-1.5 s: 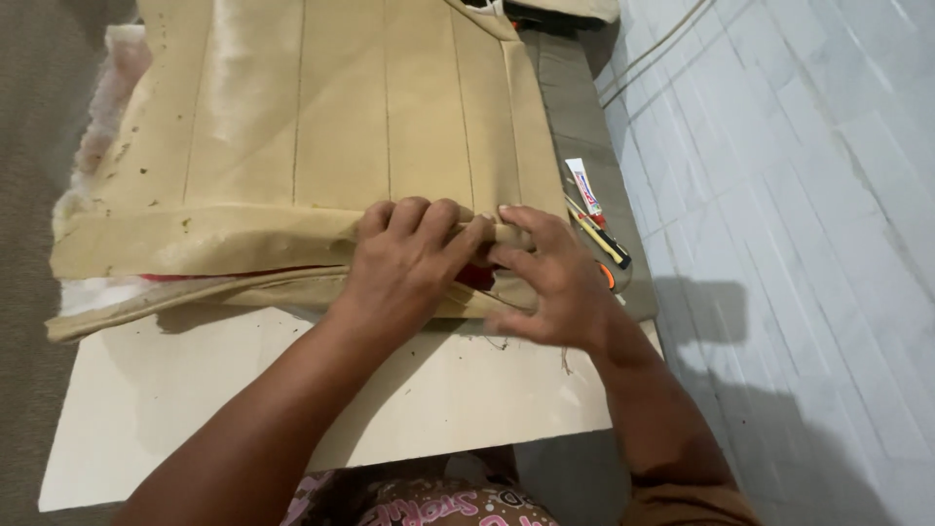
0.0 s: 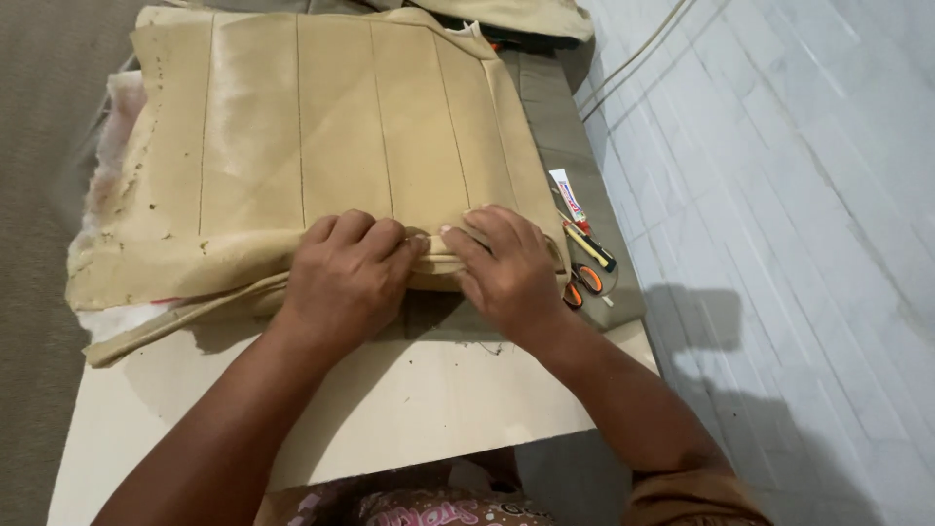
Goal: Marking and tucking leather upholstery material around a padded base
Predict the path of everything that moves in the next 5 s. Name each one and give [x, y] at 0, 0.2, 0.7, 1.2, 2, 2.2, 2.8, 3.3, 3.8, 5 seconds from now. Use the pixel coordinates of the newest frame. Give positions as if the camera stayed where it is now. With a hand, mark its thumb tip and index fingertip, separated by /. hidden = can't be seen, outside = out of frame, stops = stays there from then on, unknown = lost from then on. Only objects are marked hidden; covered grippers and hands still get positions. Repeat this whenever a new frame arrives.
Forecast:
tan leather seat cover with padding: [333, 158] [331, 150] [333, 154] [334, 161] [343, 163] [343, 164] [340, 168] [341, 161] [342, 163] [298, 187]
left hand: [415, 244]/[411, 247] [402, 248]/[400, 239] [397, 254]/[384, 251] [349, 258]/[351, 251] [313, 317]/[299, 269] [310, 333]/[308, 276] [299, 285]/[306, 301] [293, 260]/[302, 244] [398, 249]/[409, 233] [325, 299]/[342, 304]
right hand: [443, 259]/[448, 233] [451, 240]/[446, 238] [430, 258]/[428, 237] [396, 276]/[414, 233] [397, 259]/[405, 247] [399, 265]/[404, 246] [402, 264]/[379, 258] [475, 269]/[474, 230] [467, 267]/[476, 234] [500, 229]/[508, 198]

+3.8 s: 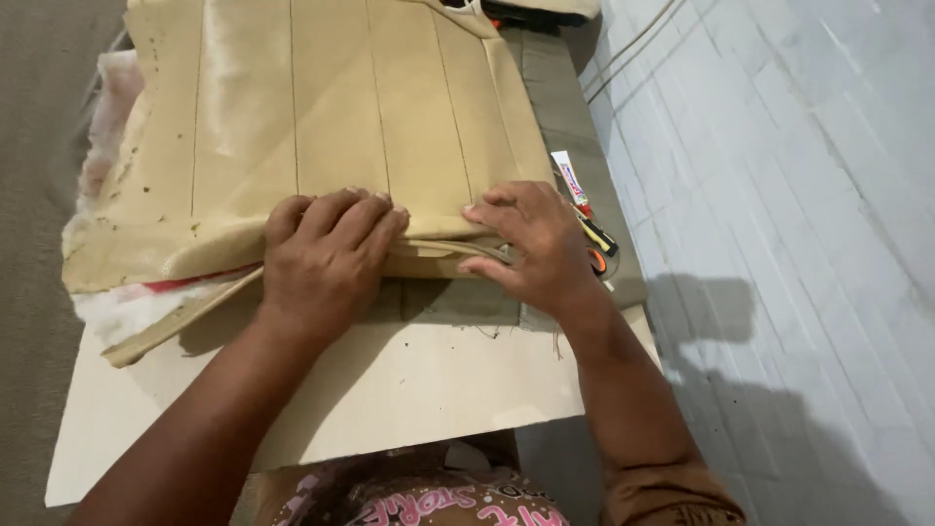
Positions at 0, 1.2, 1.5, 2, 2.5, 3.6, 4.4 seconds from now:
tan leather seat cover with padding: [329, 140] [286, 167] [320, 137] [359, 112] [371, 131] stops
left hand: [386, 230]/[398, 213] [311, 279]/[331, 285] [303, 202]/[274, 194] [259, 154]/[205, 116] [233, 124]/[195, 76] [427, 273]/[416, 260] [407, 259]/[393, 263]
right hand: [458, 250]/[468, 216] [495, 213]/[505, 182] [465, 249]/[465, 237] [538, 168]/[571, 139] [528, 198]/[563, 215] [430, 274]/[432, 238] [431, 286]/[442, 256]

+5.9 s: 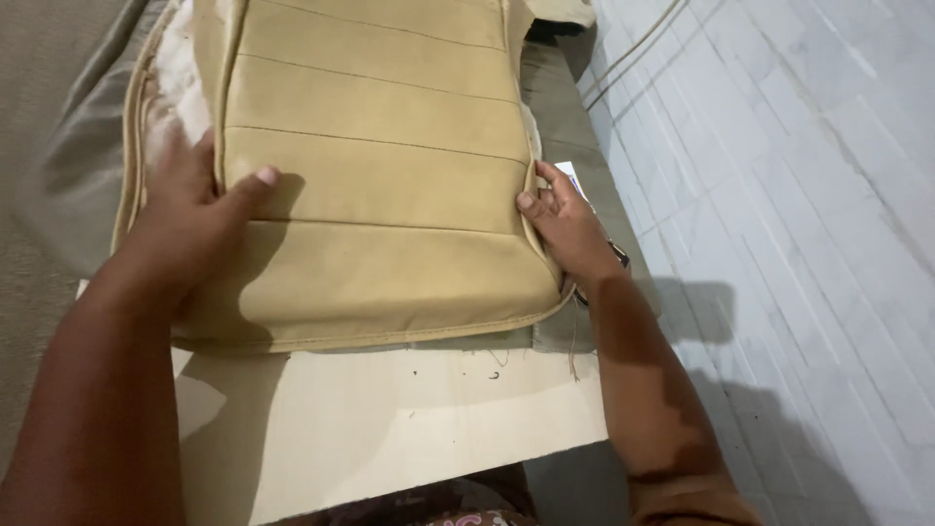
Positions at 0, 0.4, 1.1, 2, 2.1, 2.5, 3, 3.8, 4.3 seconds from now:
tan leather seat cover with padding: [368, 146] [365, 146] [370, 153] [366, 155] [367, 152] [368, 155] [368, 152] [308, 185] [259, 190]
left hand: [263, 170]/[253, 138] [274, 166]/[232, 141] [224, 154]/[226, 138] [436, 292]/[410, 204] [435, 293]/[416, 213] [438, 313]/[443, 246] [440, 296]/[444, 249] [165, 168]/[140, 116] [186, 381]/[206, 393]
right hand: [521, 194]/[528, 166] [516, 193]/[506, 173] [538, 198]/[535, 164] [460, 280]/[471, 208] [460, 281]/[473, 222] [475, 324]/[470, 237] [515, 258]/[524, 229] [524, 283]/[493, 258] [540, 92]/[531, 95]

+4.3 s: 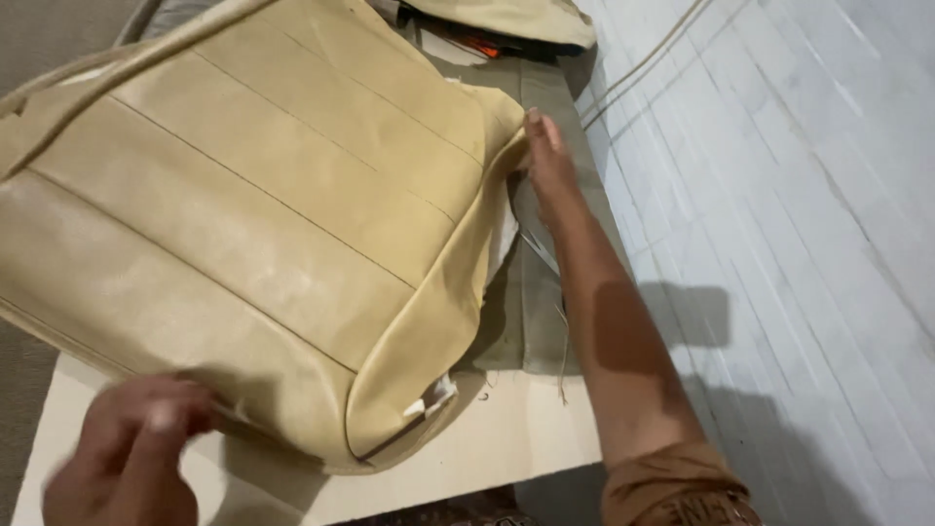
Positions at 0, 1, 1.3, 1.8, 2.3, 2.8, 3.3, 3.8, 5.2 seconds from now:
tan leather seat cover with padding: [256, 197] [326, 117] [324, 129] [300, 140] [355, 116] [332, 142] [367, 127] [381, 141] [378, 148]
left hand: [175, 393]/[195, 405] [236, 202]/[198, 171] [327, 323]/[347, 309] [327, 253]/[339, 265] [273, 200]/[271, 191] [281, 196]/[231, 196] [243, 165]/[192, 115] [417, 350]/[412, 332] [419, 337]/[406, 334]
right hand: [538, 113]/[529, 112] [551, 151]/[528, 157] [529, 145]/[514, 155] [492, 241]/[503, 200] [435, 356]/[452, 284] [530, 145]/[532, 139] [514, 250]/[529, 224] [451, 297]/[475, 231] [428, 278]/[439, 258]

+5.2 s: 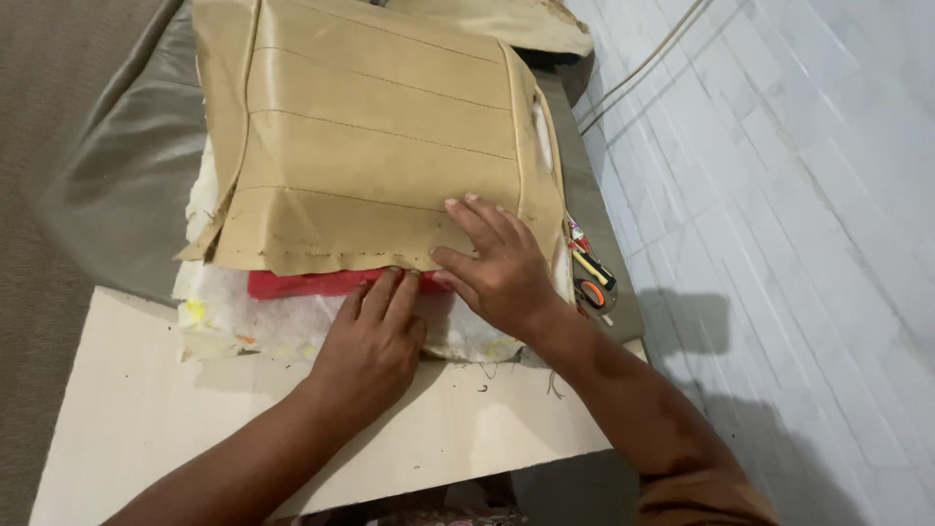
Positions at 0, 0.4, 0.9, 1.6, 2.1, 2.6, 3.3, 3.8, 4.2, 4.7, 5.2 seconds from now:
left hand: [420, 329]/[408, 326] [415, 333]/[409, 327] [396, 330]/[389, 328] [405, 284]/[393, 288] [406, 258]/[394, 260] [420, 270]/[392, 251] [259, 270]/[255, 288] [272, 257]/[260, 256] [253, 222]/[245, 198] [318, 359]/[328, 347] [432, 300]/[426, 262]
right hand: [430, 272]/[440, 253] [431, 275]/[457, 261] [422, 295]/[451, 255] [456, 260]/[462, 251] [457, 330]/[442, 318] [398, 295]/[414, 266] [395, 289]/[424, 287] [379, 290]/[399, 267] [376, 290]/[393, 264] [381, 292]/[404, 277] [447, 276]/[448, 259]

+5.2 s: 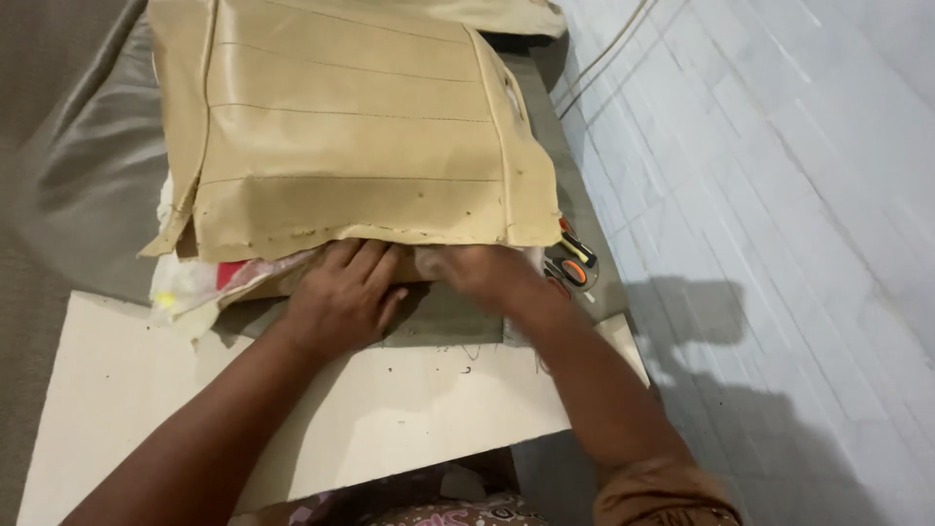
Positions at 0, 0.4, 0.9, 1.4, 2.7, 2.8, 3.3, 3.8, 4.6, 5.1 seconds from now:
left hand: [412, 289]/[403, 252] [449, 300]/[423, 248] [440, 305]/[421, 247] [428, 326]/[408, 256] [161, 224]/[117, 185] [168, 220]/[108, 175] [429, 304]/[432, 292] [435, 239]/[439, 255] [411, 232]/[413, 248] [433, 251]/[455, 282]
right hand: [429, 266]/[430, 250] [496, 212]/[477, 192] [494, 231]/[511, 166] [426, 250]/[432, 248] [429, 256]/[428, 262] [431, 255]/[430, 262] [434, 254]/[438, 259] [546, 211]/[543, 202] [552, 294]/[544, 279] [542, 332]/[543, 332]

